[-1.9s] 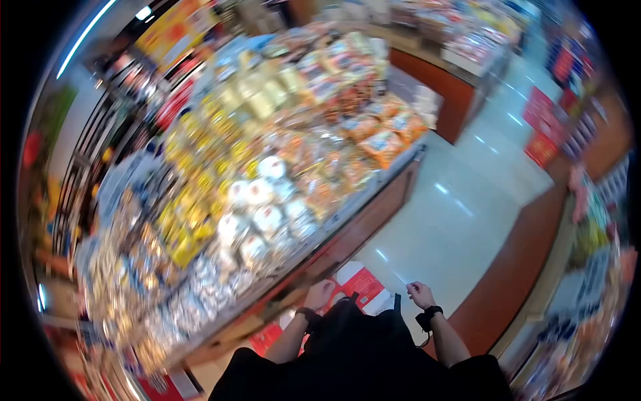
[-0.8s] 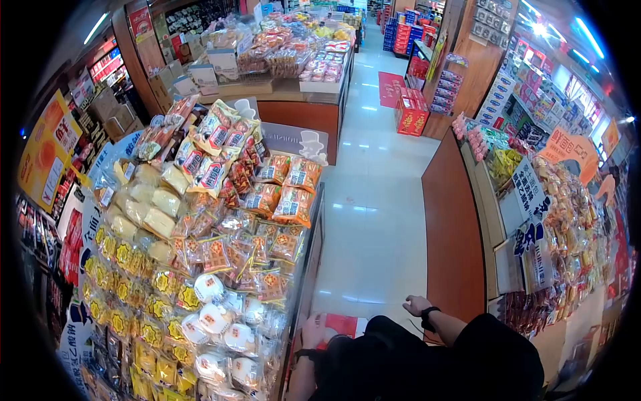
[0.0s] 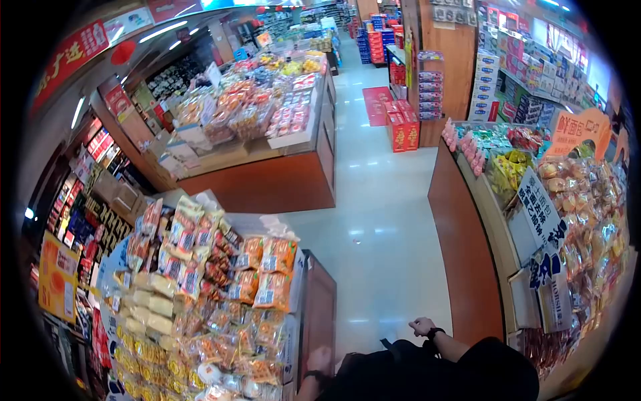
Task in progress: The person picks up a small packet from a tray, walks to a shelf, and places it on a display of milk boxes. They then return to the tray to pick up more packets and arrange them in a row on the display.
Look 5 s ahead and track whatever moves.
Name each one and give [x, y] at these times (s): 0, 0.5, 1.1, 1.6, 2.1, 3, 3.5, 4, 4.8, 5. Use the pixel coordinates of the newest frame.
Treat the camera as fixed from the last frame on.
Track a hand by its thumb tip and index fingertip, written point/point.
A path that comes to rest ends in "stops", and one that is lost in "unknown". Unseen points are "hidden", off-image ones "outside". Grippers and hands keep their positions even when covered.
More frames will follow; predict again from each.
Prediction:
left hand: [332, 350]/[330, 352] [345, 330]/[345, 334] [377, 185]/[376, 191] [361, 205]/[358, 212] [363, 169]/[361, 176] [341, 137]/[343, 141] [331, 86]/[332, 89] [314, 73]/[315, 75] [305, 77]/[306, 81] [305, 78]/[306, 81]
right hand: [409, 324]/[412, 327] [415, 273]/[418, 277] [432, 223]/[433, 230] [410, 157]/[411, 163] [386, 131]/[389, 135] [370, 108]/[374, 112] [340, 83]/[340, 87] [323, 73]/[323, 75] [308, 76]/[308, 77] [308, 77]/[309, 78]

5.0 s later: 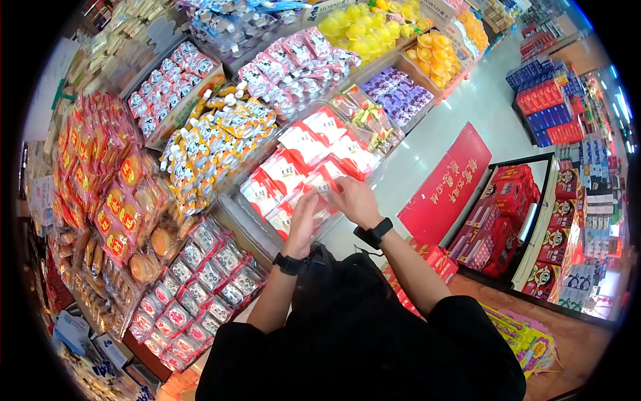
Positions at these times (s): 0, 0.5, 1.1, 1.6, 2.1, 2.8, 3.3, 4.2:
small red and white snack packet: [324, 182] [371, 199] [484, 249] [501, 255] [518, 211] [533, 224] [540, 248] [545, 248]
left hand: [313, 197]/[317, 191] [371, 204]/[370, 202] [488, 254]/[486, 253] [508, 258]/[504, 256] [525, 212]/[524, 210] [539, 225]/[537, 224] [545, 249]/[544, 246] [551, 242]/[549, 244]
right hand: [332, 194]/[337, 186] [394, 208]/[396, 201] [499, 268]/[499, 267] [512, 270]/[510, 271] [530, 218]/[529, 220] [542, 231]/[540, 235] [547, 256]/[545, 258] [553, 249]/[551, 251]

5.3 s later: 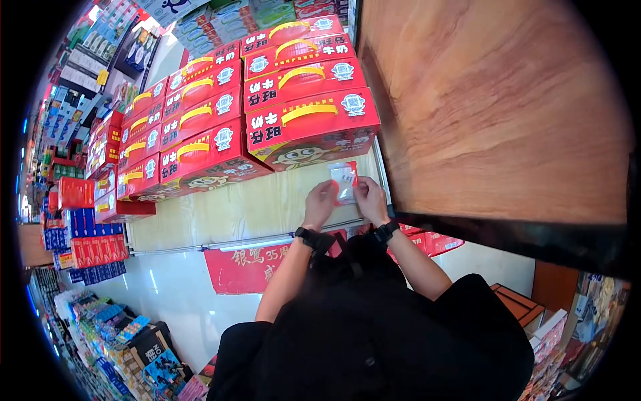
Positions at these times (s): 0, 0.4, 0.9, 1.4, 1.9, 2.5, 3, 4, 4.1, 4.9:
left hand: [333, 188]/[331, 183] [335, 187]/[330, 181] [299, 231]/[298, 226] [264, 328]/[263, 320] [281, 392]/[278, 386] outside outside outside outside outside
right hand: [356, 188]/[358, 180] [356, 183]/[356, 175] [317, 217]/[318, 215] [271, 316]/[272, 311] [278, 383]/[279, 379] outside outside outside outside outside

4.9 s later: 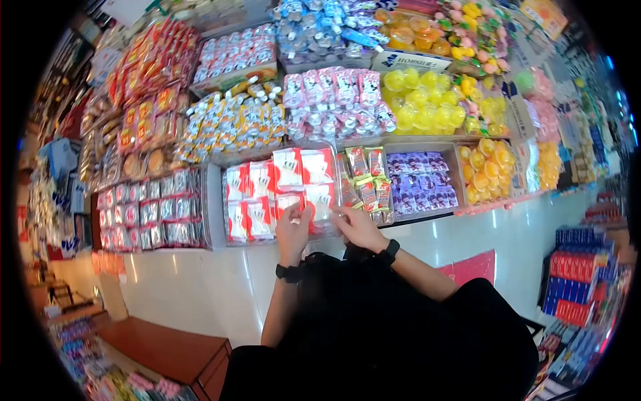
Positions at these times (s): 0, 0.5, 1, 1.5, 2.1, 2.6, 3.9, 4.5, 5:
small red and white snack packet: [319, 203] [318, 214] [380, 254] [436, 312] [461, 352] [470, 368] outside outside outside
left hand: [308, 208]/[300, 205] [310, 216]/[308, 211] [376, 270]/[376, 261] [439, 332]/[439, 325] [465, 363]/[466, 358] [481, 371]/[481, 369] outside outside outside
right hand: [332, 219]/[332, 211] [323, 232]/[325, 226] [387, 279]/[387, 274] [446, 339]/[447, 331] [467, 370]/[463, 368] [476, 380]/[472, 379] outside outside outside

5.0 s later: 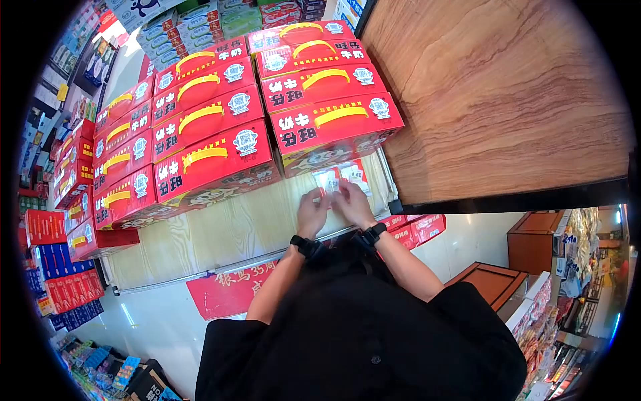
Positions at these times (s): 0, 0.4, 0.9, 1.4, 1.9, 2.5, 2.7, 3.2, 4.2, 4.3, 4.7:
left hand: [327, 195]/[321, 192] [315, 205]/[313, 202] [310, 304]/[310, 298] [337, 389]/[332, 382] outside outside outside outside/[422, 400] [470, 361]/[469, 363] [472, 357]/[470, 360] [478, 354]/[476, 357]
right hand: [335, 194]/[341, 184] [345, 201]/[342, 198] [304, 262]/[301, 260] [321, 371]/[316, 367] outside outside outside outside [470, 374]/[468, 372] [471, 372]/[469, 370] [477, 375]/[475, 373]

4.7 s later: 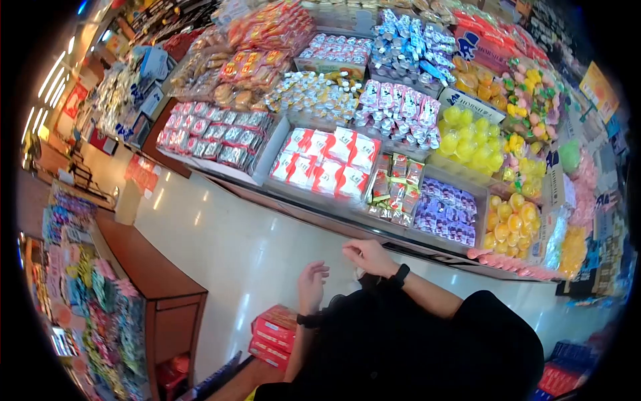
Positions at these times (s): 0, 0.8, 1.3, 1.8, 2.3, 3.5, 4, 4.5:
small red and white snack packet: [340, 145] [340, 145] [341, 147] [348, 161] [402, 223] outside outside outside
left hand: [319, 274]/[323, 263] [331, 158]/[330, 154] [327, 148]/[328, 144] [334, 155]/[336, 158] [391, 225]/[395, 224] outside outside outside
right hand: [346, 252]/[345, 248] [352, 165]/[358, 153] [337, 150]/[352, 146] [345, 165]/[355, 164] [394, 241]/[397, 238] outside outside outside

